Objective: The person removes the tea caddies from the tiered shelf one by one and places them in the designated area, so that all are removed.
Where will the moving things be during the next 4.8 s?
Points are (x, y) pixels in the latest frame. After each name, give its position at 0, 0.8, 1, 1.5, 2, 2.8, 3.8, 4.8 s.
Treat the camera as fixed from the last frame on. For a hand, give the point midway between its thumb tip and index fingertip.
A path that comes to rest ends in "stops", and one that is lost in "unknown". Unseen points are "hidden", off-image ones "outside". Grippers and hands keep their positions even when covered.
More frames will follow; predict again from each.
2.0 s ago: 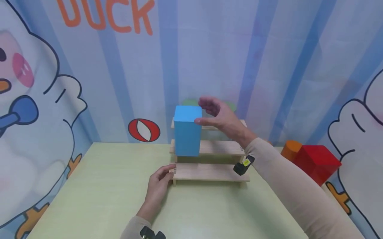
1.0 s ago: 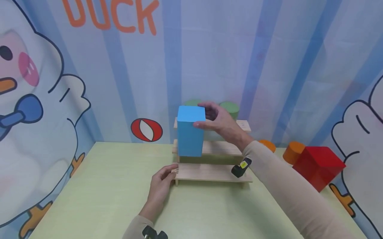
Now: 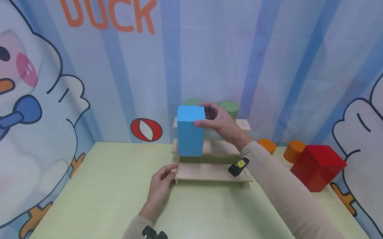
blue rectangular tea caddy: (191, 131) (191, 131) (191, 131) (192, 135) (193, 137) (221, 141) (276, 146) (279, 158)
right hand: (195, 115) (196, 115) (196, 115) (197, 119) (198, 121) (224, 124) (277, 126) (281, 140)

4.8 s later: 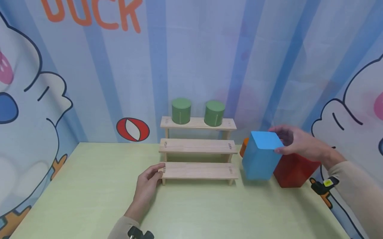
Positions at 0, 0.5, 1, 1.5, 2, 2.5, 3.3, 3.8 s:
blue rectangular tea caddy: (262, 155) (261, 161) stops
right hand: (265, 138) (262, 145) (261, 146) (263, 147) (263, 140) (257, 121) (234, 110) (221, 109)

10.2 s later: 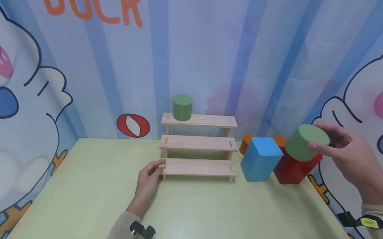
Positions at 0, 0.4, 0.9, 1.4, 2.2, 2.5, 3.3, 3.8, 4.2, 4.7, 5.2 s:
green cylindrical tea caddy: (306, 143) (312, 162) (313, 182) (306, 192) (305, 192) (305, 192) (301, 198) (301, 198) (301, 198) (301, 198) hidden
right hand: (299, 133) (304, 153) (306, 168) (301, 179) (300, 181) (300, 182) (305, 177) (299, 160) (277, 132) (231, 108) (208, 101)

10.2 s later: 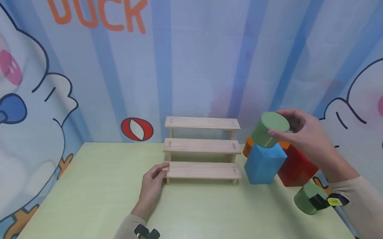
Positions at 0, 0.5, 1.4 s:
green cylindrical tea caddy: (270, 129) (286, 161) (274, 192)
right hand: (265, 123) (280, 151) (268, 179)

